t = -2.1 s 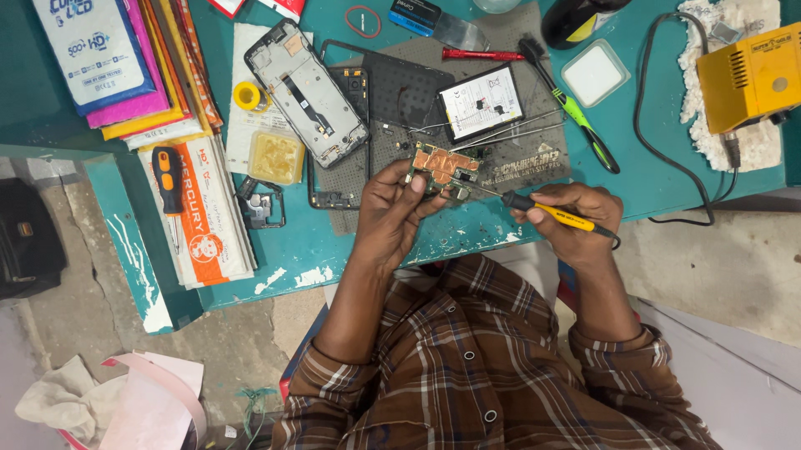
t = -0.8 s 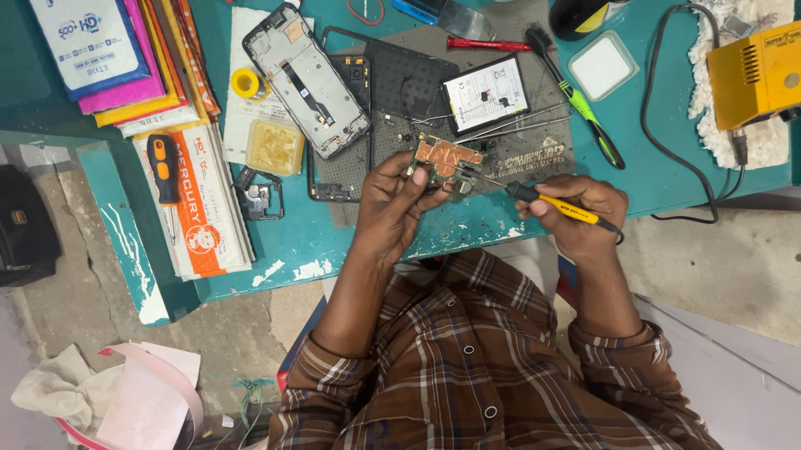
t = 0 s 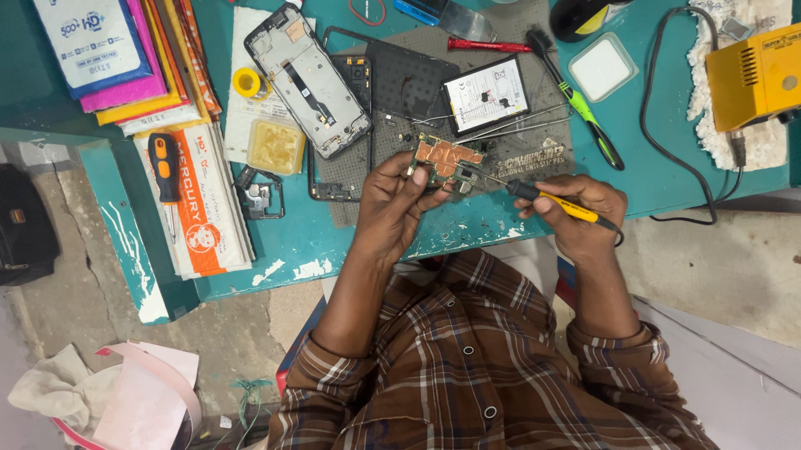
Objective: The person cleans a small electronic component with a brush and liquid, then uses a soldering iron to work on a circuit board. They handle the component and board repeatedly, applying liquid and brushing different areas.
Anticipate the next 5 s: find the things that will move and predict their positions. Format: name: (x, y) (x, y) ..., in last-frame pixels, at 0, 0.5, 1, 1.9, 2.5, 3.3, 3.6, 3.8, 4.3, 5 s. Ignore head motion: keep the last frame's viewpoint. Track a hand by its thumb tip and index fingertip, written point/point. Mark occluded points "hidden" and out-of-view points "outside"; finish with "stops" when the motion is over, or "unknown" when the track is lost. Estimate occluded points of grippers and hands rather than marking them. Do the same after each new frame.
right hand: (538, 199)/(540, 187) (535, 200)/(540, 189) (534, 202)/(538, 191) (534, 200)/(540, 189) (539, 198)/(541, 187) (538, 198)/(542, 187) (535, 199)/(542, 188) (528, 205)/(539, 193) (524, 213)/(537, 198) (538, 204)/(543, 189)

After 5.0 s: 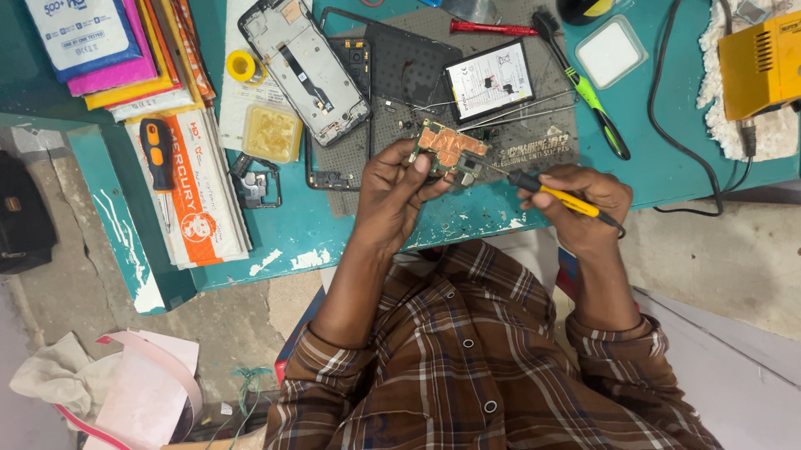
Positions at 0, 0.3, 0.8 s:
small circuit board with copper shield: (451, 151) (465, 160) (465, 159)
yellow and black soldering iron: (543, 189) (571, 141) (572, 116)
left hand: (424, 159)/(433, 145) (440, 161)/(444, 152) (442, 161)/(447, 152)
right hand: (540, 195)/(546, 179) (494, 201)/(537, 162) (481, 172)/(534, 131)

